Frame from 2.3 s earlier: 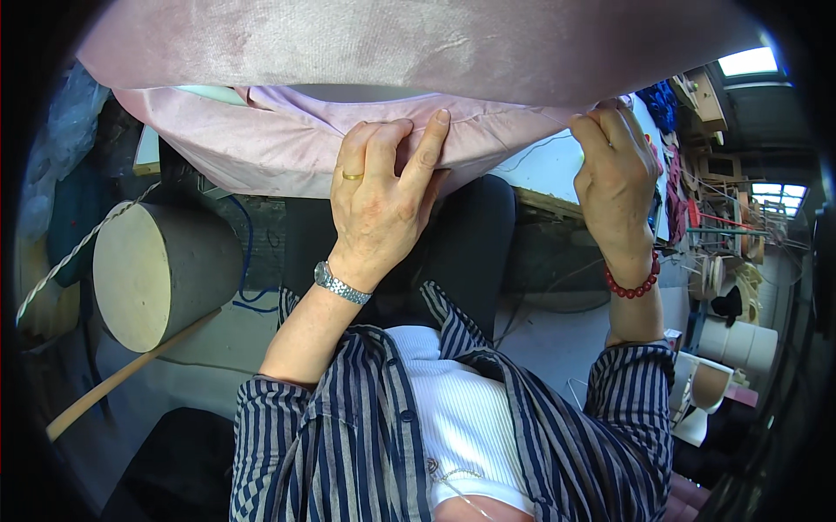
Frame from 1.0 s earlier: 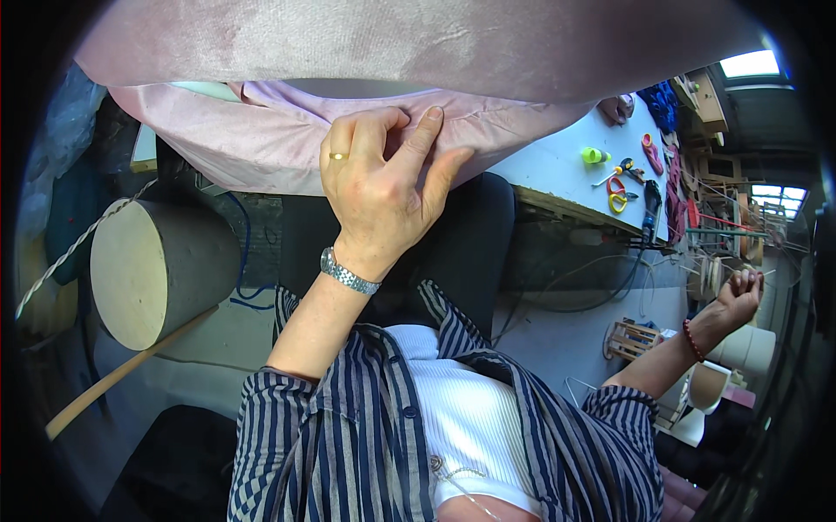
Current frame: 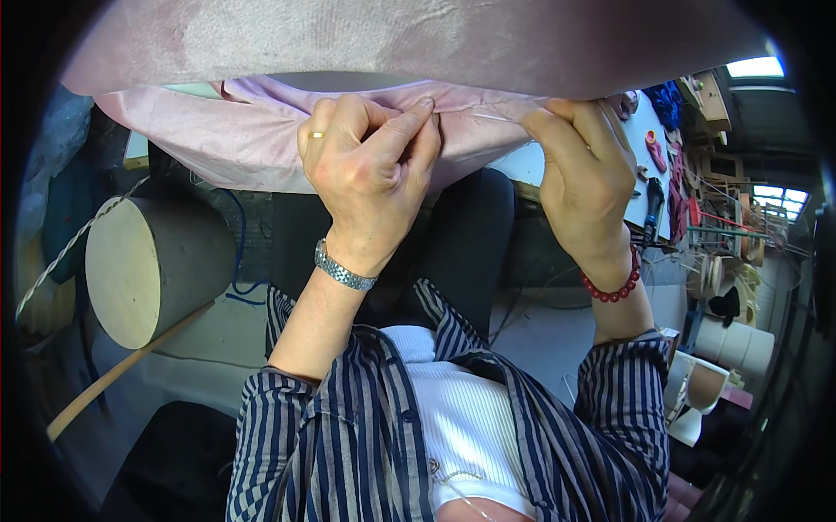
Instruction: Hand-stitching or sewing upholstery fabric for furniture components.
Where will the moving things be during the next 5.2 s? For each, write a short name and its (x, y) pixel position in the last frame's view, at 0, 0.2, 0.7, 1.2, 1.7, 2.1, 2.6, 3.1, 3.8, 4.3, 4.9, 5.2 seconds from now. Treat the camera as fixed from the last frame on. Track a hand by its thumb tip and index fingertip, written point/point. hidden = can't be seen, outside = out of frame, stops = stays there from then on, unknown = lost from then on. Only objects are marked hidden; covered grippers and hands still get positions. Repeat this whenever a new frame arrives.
sewing needle with thread: (494, 117) (493, 112) (490, 112) (488, 111) (481, 111) (468, 110) (443, 104) hidden hidden hidden (481, 111) (483, 109)
left hand: (430, 117)/(426, 113) (428, 119)/(424, 115) (429, 118)/(422, 116) (430, 118)/(422, 117) (427, 118)/(420, 116) (422, 119)/(417, 116) (426, 122)/(419, 118) (432, 127)/(419, 129) (431, 121)/(420, 123) (425, 123)/(414, 122) (430, 124)/(422, 124) (430, 124)/(422, 124)
right hand: (543, 136)/(531, 115) (547, 128)/(518, 106) (545, 137)/(514, 108) (538, 118)/(510, 102) (527, 122)/(503, 104) (510, 122)/(488, 105) (463, 114)/(477, 108) (428, 127)/(431, 119) unknown

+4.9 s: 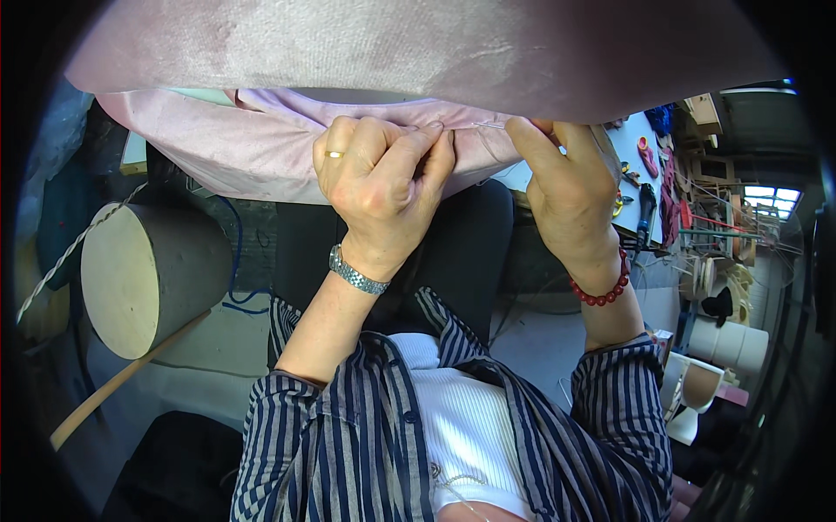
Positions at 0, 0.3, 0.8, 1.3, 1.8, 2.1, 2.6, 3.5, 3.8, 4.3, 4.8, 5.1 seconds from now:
sewing needle with thread: (491, 125) (493, 123) (492, 122) (485, 123) (486, 124) (482, 124) (445, 112) hidden hidden hidden hidden hidden
right hand: (522, 143)/(517, 125) (539, 143)/(514, 117) (525, 137)/(517, 128) (516, 136)/(508, 125) (522, 141)/(511, 130) (517, 135)/(505, 121) (477, 120)/(471, 116) (448, 112)/(449, 105) (415, 114)/(407, 102) (352, 175)/(368, 155) unknown

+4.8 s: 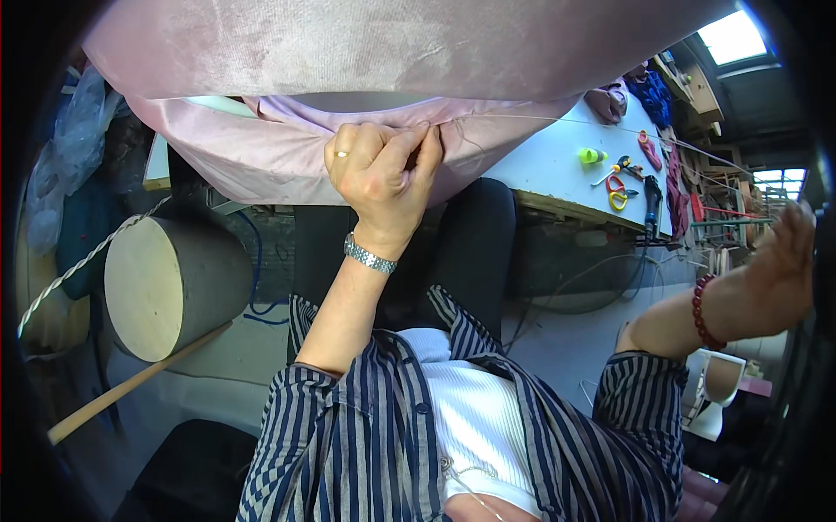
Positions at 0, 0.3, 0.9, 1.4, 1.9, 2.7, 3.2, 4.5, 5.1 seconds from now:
sewing needle with thread: hidden hidden (471, 126) (469, 127) (467, 124) (451, 139) hidden hidden (467, 122)

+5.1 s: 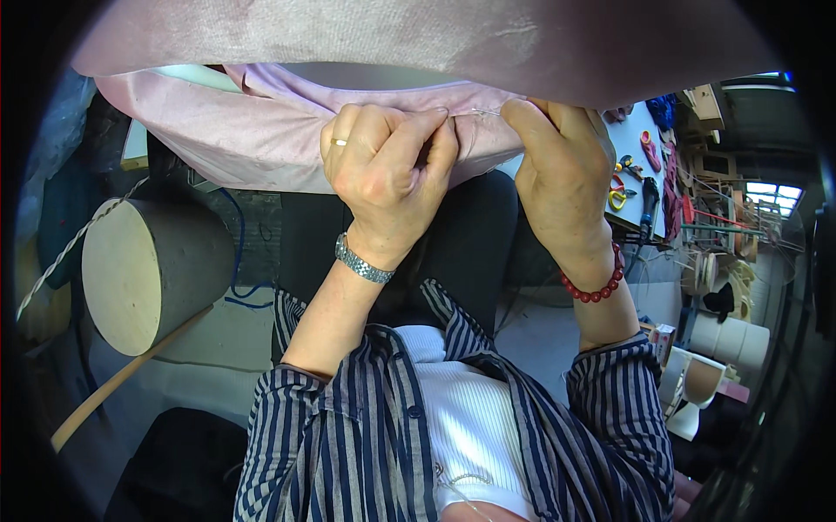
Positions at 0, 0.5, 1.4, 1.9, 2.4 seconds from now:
sewing needle with thread: (489, 112) (487, 112) (442, 99) hidden hidden
left hand: (442, 123)/(439, 119) (443, 122)/(439, 119) (446, 124)/(442, 121) (447, 128)/(440, 127) (444, 135)/(435, 138)
right hand: (523, 127)/(510, 117) (529, 126)/(505, 107) (465, 102)/(470, 96) (456, 114)/(460, 111) (466, 118)/(457, 105)

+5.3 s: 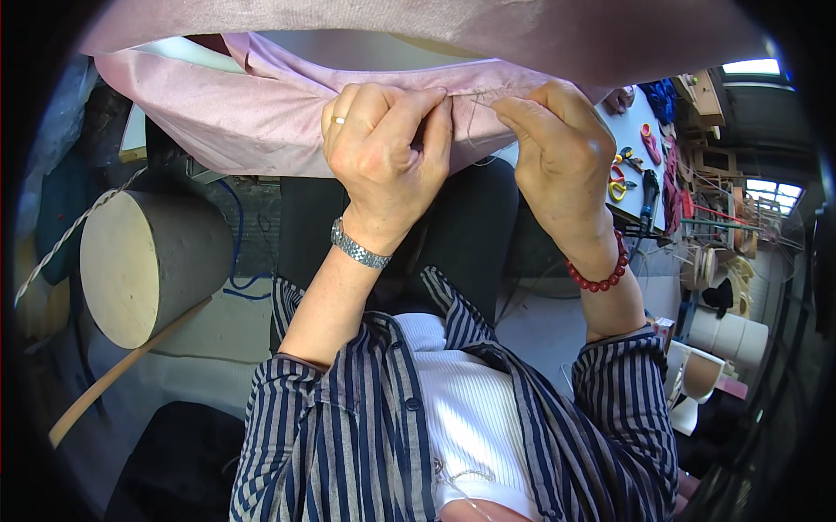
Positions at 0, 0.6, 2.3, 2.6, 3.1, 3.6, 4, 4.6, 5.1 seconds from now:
sewing needle with thread: (483, 103) (481, 105) (774, 417) hidden hidden hidden hidden (538, 170) hidden
pink velvet upholstery cover: (308, 123) (308, 120) (304, 121) (413, 137) (417, 126) (404, 130) (319, 119) stops
left hand: (441, 103)/(440, 100) (442, 105)/(440, 103) (447, 83)/(437, 70) (372, 63)/(434, 105) (409, 117)/(393, 116) (353, 117)/(343, 122) (354, 256)/(382, 191) (456, 170)/(500, 93) (458, 163)/(497, 74)
right hand: (517, 123)/(499, 104) (505, 118)/(500, 108) (769, 411)/(765, 399) (646, 208)/(648, 208) (518, 125)/(519, 123) (514, 123)/(516, 117) (552, 146)/(558, 155) (541, 172)/(544, 178) (549, 156)/(552, 159)

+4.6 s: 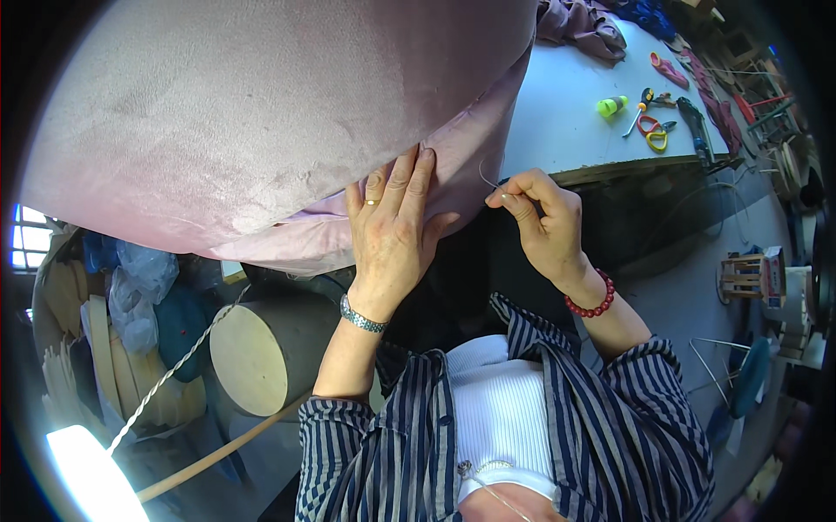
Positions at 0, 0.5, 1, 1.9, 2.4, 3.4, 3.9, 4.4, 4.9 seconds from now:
sewing needle with thread: (498, 189) hidden hidden hidden hidden hidden (470, 130) (473, 132) (463, 131)
pink velvet upholstery cover: (340, 230) (340, 230) (313, 228) (287, 239) (314, 224) (293, 238) (305, 234) stops
left hand: (445, 219)/(431, 151) (444, 213)/(417, 142) (431, 176)/(413, 136) (427, 165)/(404, 109) (395, 192)/(384, 159) (395, 212)/(346, 176) (394, 221)/(373, 210) (389, 215)/(379, 218) (393, 219)/(381, 223)
right hand: (501, 189)/(507, 192) (498, 174)/(500, 175) (440, 108)/(434, 99) (403, 89)/(417, 88) (424, 109)/(425, 107) (504, 142)/(505, 147) (491, 129)/(490, 125) (486, 127)/(483, 123) (472, 124)/(473, 115)

